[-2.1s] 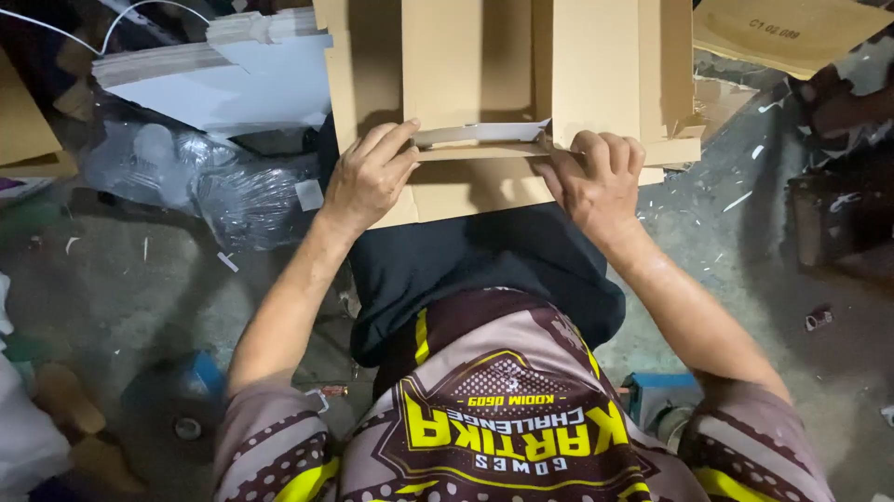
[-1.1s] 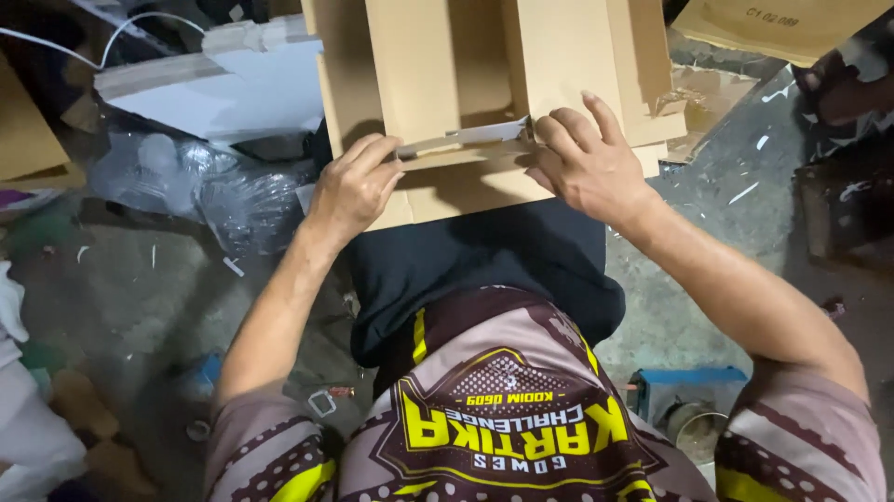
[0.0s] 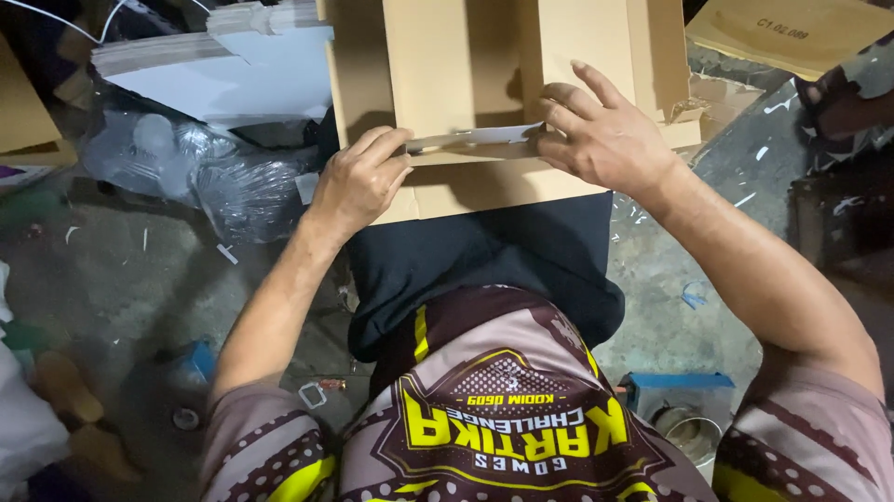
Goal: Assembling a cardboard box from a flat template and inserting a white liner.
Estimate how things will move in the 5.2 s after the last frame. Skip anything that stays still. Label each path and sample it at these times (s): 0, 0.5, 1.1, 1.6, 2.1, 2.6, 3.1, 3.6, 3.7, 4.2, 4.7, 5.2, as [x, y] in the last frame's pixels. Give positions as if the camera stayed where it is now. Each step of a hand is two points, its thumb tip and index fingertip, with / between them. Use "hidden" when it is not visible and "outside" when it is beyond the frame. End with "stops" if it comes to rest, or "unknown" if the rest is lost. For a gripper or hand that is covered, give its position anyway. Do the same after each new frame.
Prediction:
brown and white folding cardboard box: [472, 72] [470, 69] [469, 72] [469, 73] [469, 71] [470, 69] [474, 61] [471, 79] [465, 87] [479, 123] stops
left hand: [409, 158]/[400, 164] [409, 161]/[402, 163] [409, 162]/[408, 154] [409, 154]/[414, 151] [402, 148]/[406, 159] [400, 146]/[410, 159] [453, 119]/[423, 101] outside/[319, 29] [325, 32]/[323, 66] [373, 207]/[374, 196] [534, 213]/[538, 196] [583, 205]/[583, 204]
right hand: [543, 148]/[547, 145] [527, 156]/[533, 136] [530, 145]/[531, 115] [523, 140]/[549, 140] [527, 138]/[548, 143] [538, 140]/[534, 137] [484, 181]/[487, 151] [436, 231]/[466, 203] [464, 248]/[505, 226] [588, 197]/[592, 192] [617, 161]/[610, 154] [612, 201]/[604, 202]

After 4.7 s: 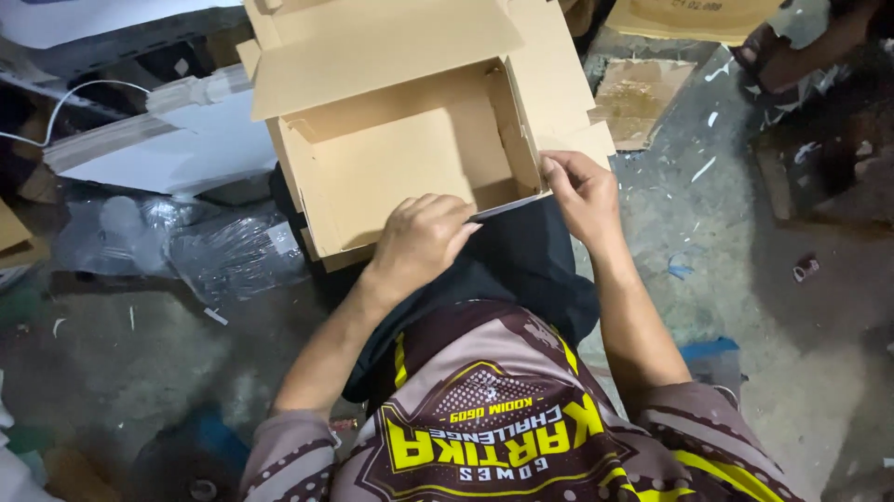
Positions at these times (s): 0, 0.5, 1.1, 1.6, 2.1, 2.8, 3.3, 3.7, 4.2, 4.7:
left hand: [476, 227]/[478, 209] [522, 209]/[524, 209] [522, 217]/[520, 202] [518, 221]/[524, 207] [516, 216]/[522, 219] [528, 212]/[521, 215] [484, 119]/[494, 87] [490, 110]/[502, 81] [492, 96]/[496, 85] [497, 78]/[497, 60]
right hand: [548, 161]/[540, 156] [554, 200]/[547, 201] [536, 203]/[536, 204] [535, 202]/[536, 202] [539, 201]/[537, 205] [506, 101]/[521, 67] [505, 93]/[502, 74] [509, 91]/[502, 78] stops

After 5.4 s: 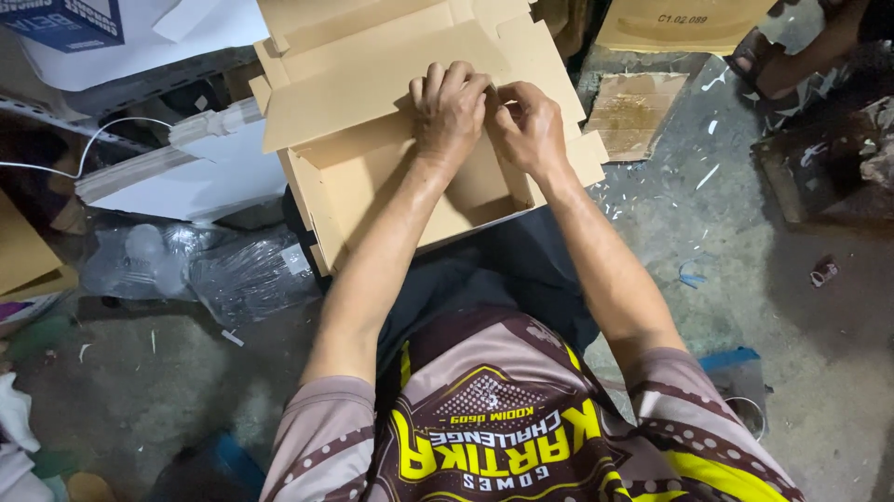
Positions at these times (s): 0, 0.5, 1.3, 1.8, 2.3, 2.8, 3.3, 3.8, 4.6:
brown and white folding cardboard box: [405, 165] [406, 164] [409, 165] [408, 161] [408, 159] [405, 155] [407, 163] [407, 157] [408, 145]
left hand: [480, 92]/[487, 84] [479, 100]/[487, 83] [481, 96]/[485, 86] [478, 87]/[482, 86] [474, 82]/[478, 84] [451, 85]/[475, 67] [237, 188]/[248, 184] [260, 122]/[278, 129] [262, 137]/[240, 112]
right hand: [504, 109]/[493, 100] [497, 105]/[493, 98] [496, 105]/[488, 94] [498, 109]/[487, 92] [500, 114]/[486, 94] [514, 163]/[505, 159] [544, 114]/[534, 112] [493, 51]/[485, 63] [517, 68]/[518, 46]

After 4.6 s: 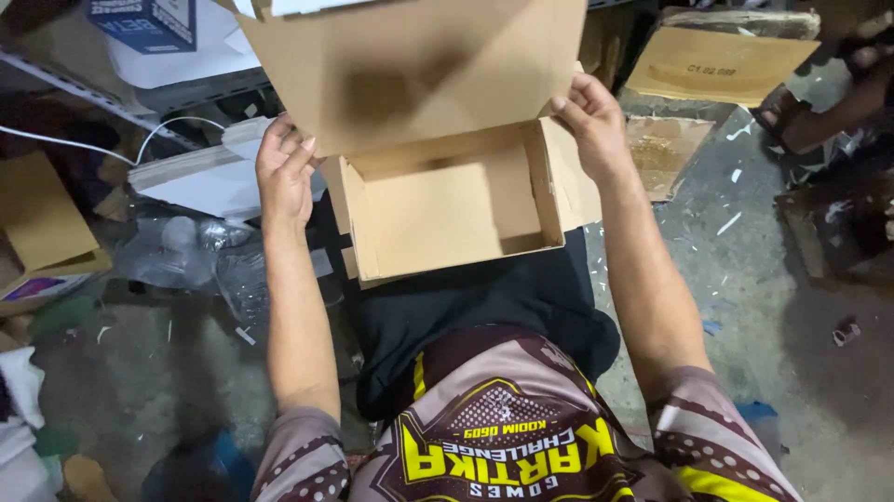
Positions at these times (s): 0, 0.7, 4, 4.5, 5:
left hand: [312, 141]/[295, 117] [313, 139]/[303, 158] [267, 76]/[270, 54] [278, 93]/[284, 70] [283, 94]/[291, 80]
right hand: [554, 99]/[557, 80] [553, 97]/[552, 85] outside [558, 78]/[557, 81] [574, 89]/[567, 95]

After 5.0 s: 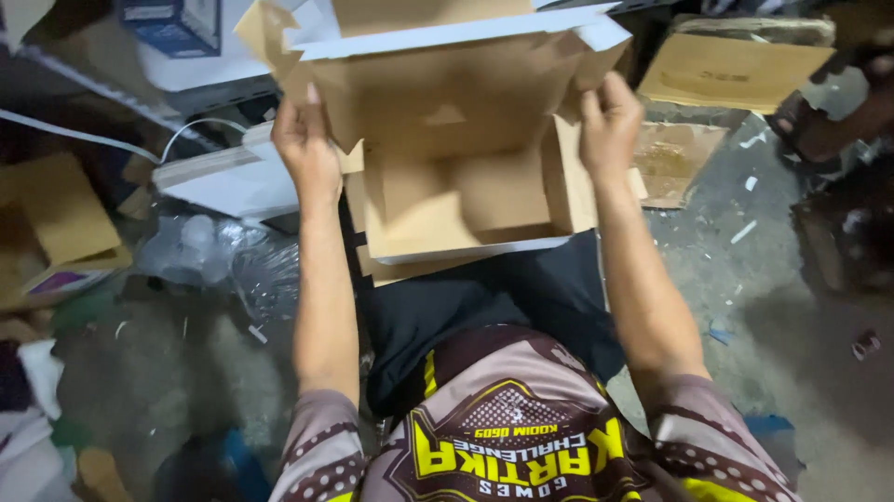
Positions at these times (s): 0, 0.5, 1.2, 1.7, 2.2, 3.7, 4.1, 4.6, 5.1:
left hand: [309, 91]/[316, 78] [260, 40]/[263, 19] [293, 70]/[260, 24] [307, 55]/[277, 33] [270, 65]/[297, 35] [303, 59]/[321, 47] [300, 73]/[293, 47] [294, 82]/[287, 52] [292, 81]/[294, 61]
right hand: [589, 90]/[583, 95] [585, 71]/[589, 88] [578, 68]/[607, 91] [565, 75]/[591, 27] [618, 34]/[584, 29] [580, 40]/[578, 38] [594, 27]/outside [600, 31]/[604, 3] [602, 31]/[569, 29]

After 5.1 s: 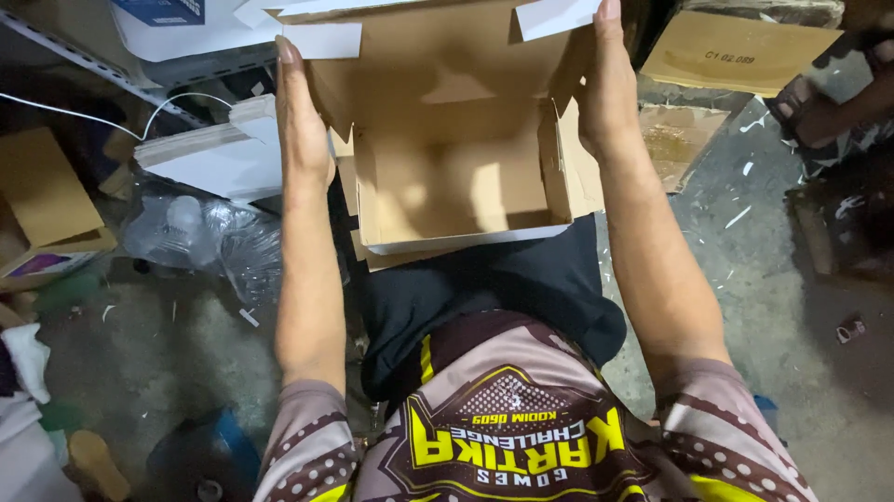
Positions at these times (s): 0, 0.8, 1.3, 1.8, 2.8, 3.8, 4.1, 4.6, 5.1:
left hand: [279, 55]/[280, 33] [281, 51]/[296, 29] [287, 45]/[257, 16] [292, 57]/[260, 11] [294, 74]/[302, 61] [286, 73]/[284, 43] [318, 75]/[293, 49] [330, 63]/[312, 35] [329, 67]/[323, 29]
right hand: [614, 6]/[576, 3] [615, 8]/outside [598, 1]/[600, 32] [590, 4]/[604, 10] [604, 25]/[600, 14] [626, 18]/[606, 17] [565, 39]/[603, 11] [564, 33]/outside [565, 56]/outside

